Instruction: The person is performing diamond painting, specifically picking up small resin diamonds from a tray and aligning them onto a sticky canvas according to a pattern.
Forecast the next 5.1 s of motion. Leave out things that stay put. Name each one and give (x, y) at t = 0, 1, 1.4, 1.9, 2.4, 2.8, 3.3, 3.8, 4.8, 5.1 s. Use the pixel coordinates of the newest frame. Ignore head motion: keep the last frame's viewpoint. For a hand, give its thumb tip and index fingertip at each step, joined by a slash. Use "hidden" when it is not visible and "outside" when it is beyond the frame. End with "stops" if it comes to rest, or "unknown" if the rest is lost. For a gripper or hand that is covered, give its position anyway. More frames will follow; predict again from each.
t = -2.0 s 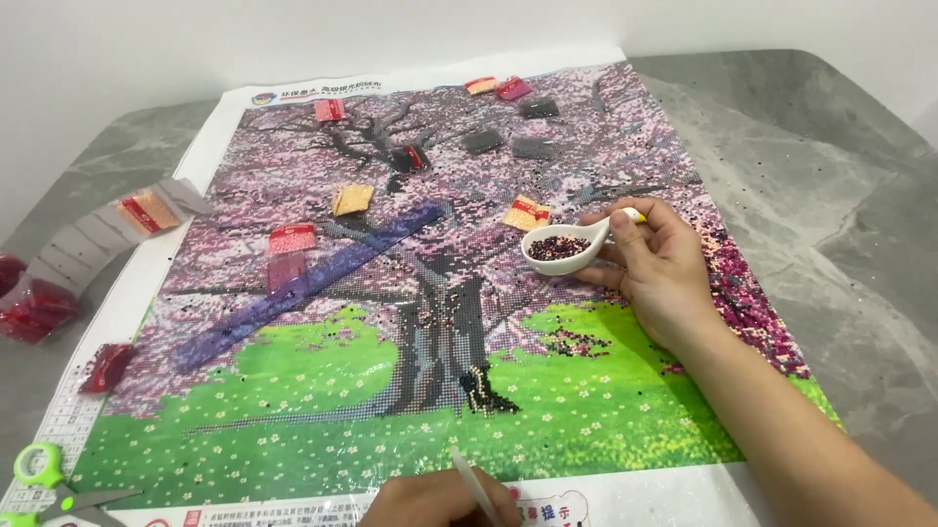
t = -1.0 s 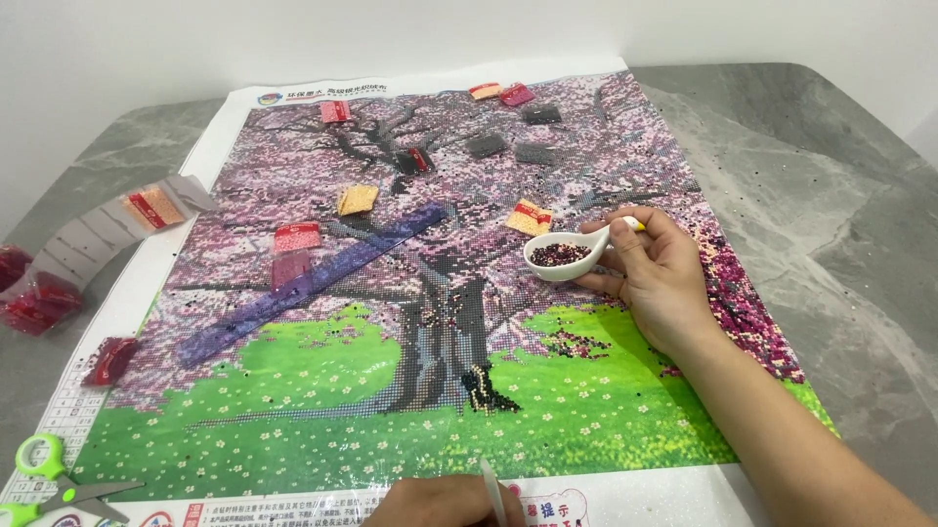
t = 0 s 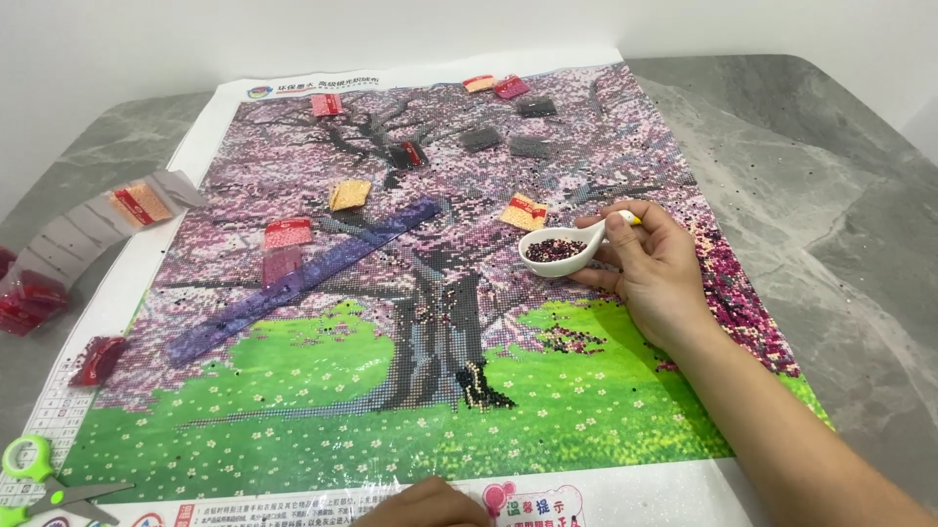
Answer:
white ceramic spoon dish of beads: (564, 249) (487, 217) (461, 181) (451, 187) (460, 172) stops
translucent diamond painting pen: (406, 383) (250, 229) (245, 234) (252, 237) (261, 237) (322, 236) (387, 262) (385, 255) (384, 189) (399, 180)
left hand: outside (307, 223)/(318, 223) (293, 234)/(291, 225) (306, 238)/(305, 229) (307, 242)/(307, 232) (380, 240)/(382, 235) (431, 270)/(426, 264) (430, 259)/(423, 260) (404, 204)/(411, 206) (425, 218)/(429, 198)
right hand: (610, 216)/(607, 217) (565, 243)/(557, 239) (541, 202)/(547, 193) (536, 241)/(535, 202) (591, 289)/(567, 269) (532, 249)/(527, 230) (485, 291)/(488, 268) (477, 272)/(480, 258) (456, 202)/(470, 194) (443, 211)/(452, 198)

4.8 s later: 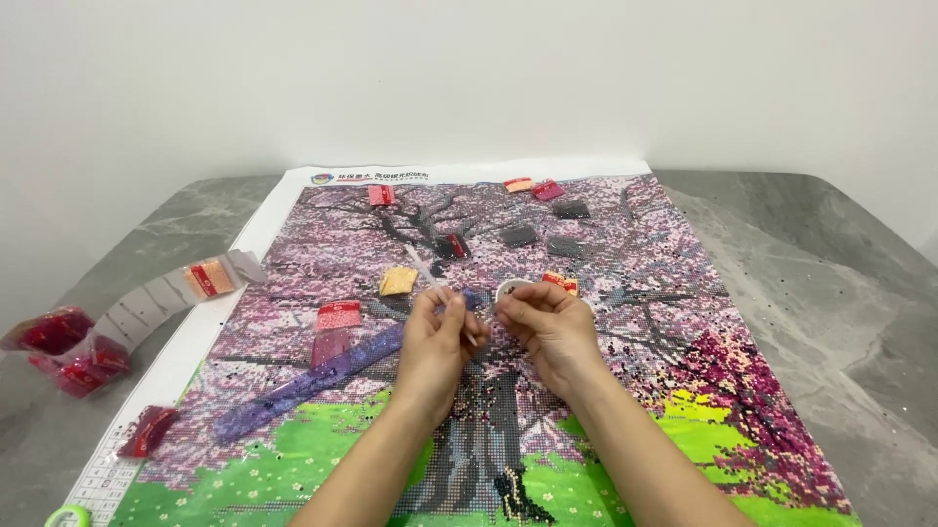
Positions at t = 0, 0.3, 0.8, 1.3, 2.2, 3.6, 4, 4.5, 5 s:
translucent diamond painting pen: (435, 284) (452, 279) (449, 307) (442, 307) (454, 330) (470, 335) (471, 337) (473, 336) (452, 319)
left hand: (453, 300)/(459, 301) (472, 316)/(478, 297) (488, 319)/(488, 310) (476, 315)/(480, 307) (496, 332)/(496, 314) (480, 337)/(496, 320) (478, 339)/(495, 321) (480, 338)/(495, 323) (440, 320)/(468, 307)
right hand: (500, 299)/(513, 291) (489, 309)/(497, 295) (493, 311)/(499, 294) (494, 313)/(498, 295) (501, 326)/(505, 302) (498, 327)/(511, 306) (497, 328)/(510, 308) (495, 329)/(510, 310) (486, 340)/(499, 318)

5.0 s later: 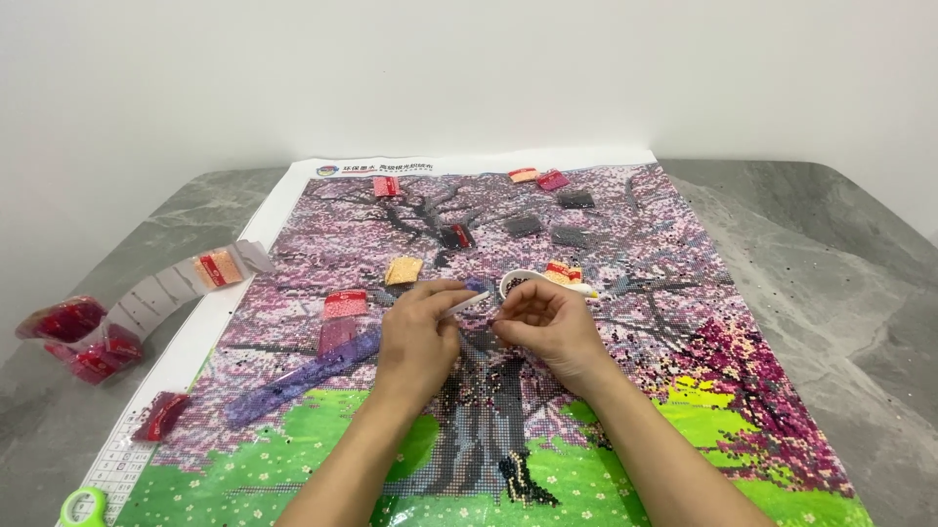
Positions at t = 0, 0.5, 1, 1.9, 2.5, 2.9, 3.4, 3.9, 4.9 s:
translucent diamond painting pen: (457, 307) (460, 312) (450, 303) (464, 312) (465, 318) (468, 319) (465, 295) (482, 280) (464, 289)
left hand: (445, 309)/(472, 295) (493, 320)/(496, 311) (489, 324)/(488, 313) (490, 322)/(497, 310) (486, 323)/(492, 315) (491, 327)/(499, 312) (497, 310)/(508, 293) (514, 305)/(522, 288) (519, 312)/(518, 294)
right hand: (491, 328)/(503, 307) (492, 326)/(506, 301) (495, 312)/(493, 315) (495, 317)/(496, 312) (494, 324)/(498, 316) (496, 319)/(500, 314) (499, 311)/(503, 295) (515, 297)/(518, 287) (511, 306)/(513, 290)

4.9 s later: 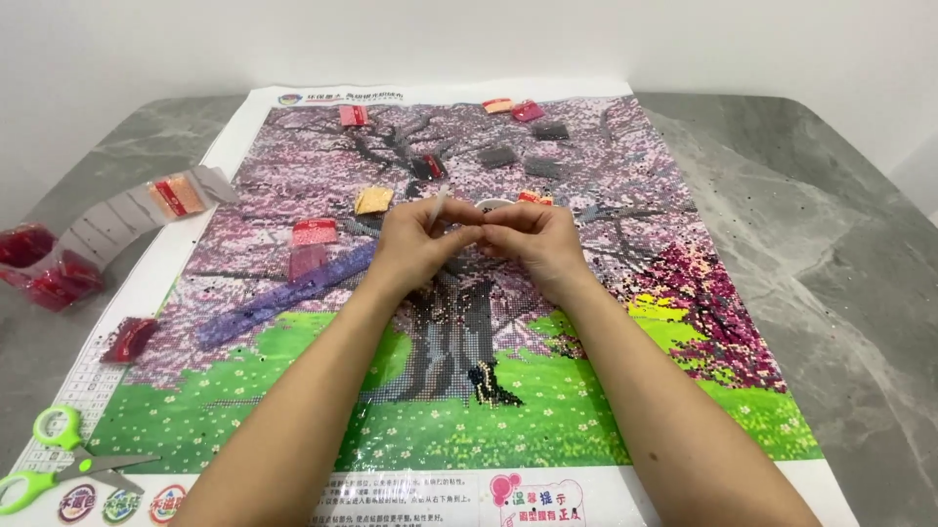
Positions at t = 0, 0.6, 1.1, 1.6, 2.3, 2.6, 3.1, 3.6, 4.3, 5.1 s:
translucent diamond painting pen: (435, 209) (436, 205) (421, 197) (445, 214) (434, 212) (435, 214) (430, 216) (428, 208) (417, 202) (418, 201)
left hand: (490, 231)/(490, 214) (484, 230)/(482, 216) (471, 214)/(463, 198) (475, 233)/(480, 213) (481, 225)/(481, 220) (482, 222)/(483, 222) (484, 223)/(487, 212) (394, 171)/(461, 193) (410, 171)/(439, 205) (413, 168)/(447, 205)
right hand: (483, 229)/(485, 214) (485, 224)/(478, 226) (486, 219)/(474, 221) (492, 215)/(466, 222) (483, 219)/(471, 249) (484, 219)/(472, 243) (484, 224)/(472, 241) (487, 220)/(485, 250) (482, 214)/(472, 234) (479, 214)/(459, 234)

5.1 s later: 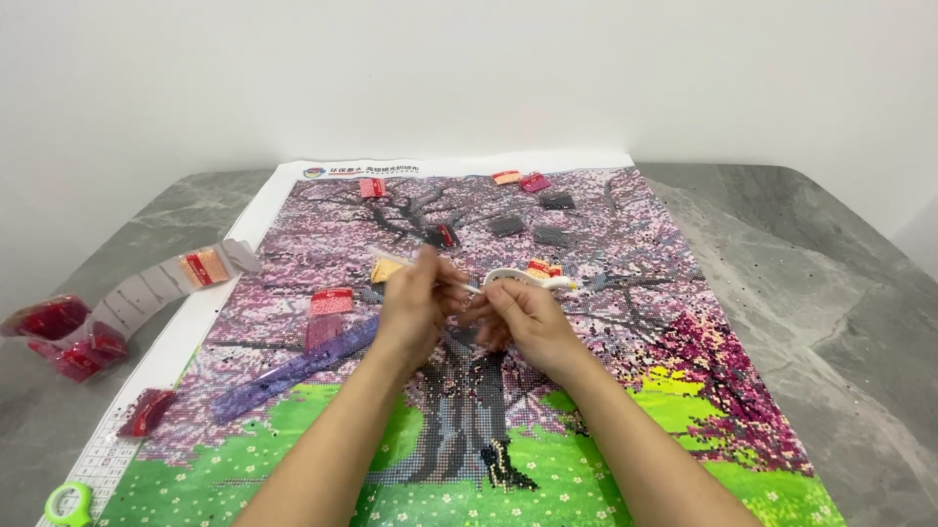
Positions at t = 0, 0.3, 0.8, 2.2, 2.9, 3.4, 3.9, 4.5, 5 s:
white ceramic spoon dish of beads: (514, 277) (514, 277) (514, 277) (495, 315) (484, 334) (497, 318) (494, 282) (506, 278) (515, 279)
translucent diamond painting pen: (431, 275) (369, 257) (358, 261) (401, 254) (448, 299) (451, 292) (403, 237) (483, 338) (417, 290)
left hand: (426, 244)/(458, 279) (350, 235)/(383, 249) (346, 239)/(380, 252) (431, 232)/(449, 217) (474, 318)/(468, 313) (472, 305)/(464, 301) (426, 244)/(409, 241) (493, 346)/(495, 357) (414, 313)/(425, 320)
right hand: (489, 287)/(469, 306) (498, 289)/(492, 294) (545, 261)/(579, 308) (531, 310)/(518, 294) (531, 348)/(524, 329) (544, 346)/(546, 325) (521, 311)/(531, 294) (529, 300)/(535, 283) (532, 298)/(537, 284)

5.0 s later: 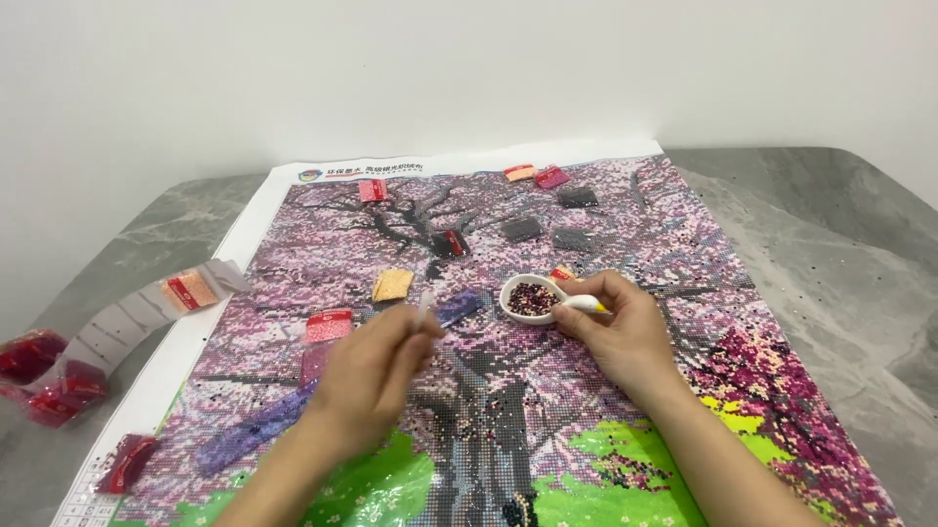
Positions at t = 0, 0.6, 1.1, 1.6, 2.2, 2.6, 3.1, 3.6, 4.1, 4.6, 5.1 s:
translucent diamond painting pen: (424, 312) (462, 461) (440, 414) (303, 350) (341, 369) (348, 373) (343, 369) (354, 373) stops
left hand: (420, 339)/(434, 347) (475, 464)/(485, 456) (439, 398)/(469, 377) (339, 353)/(359, 346) (371, 391)/(375, 389) (372, 390)/(371, 390) (370, 384)/(371, 388) (378, 391)/(378, 390) stops

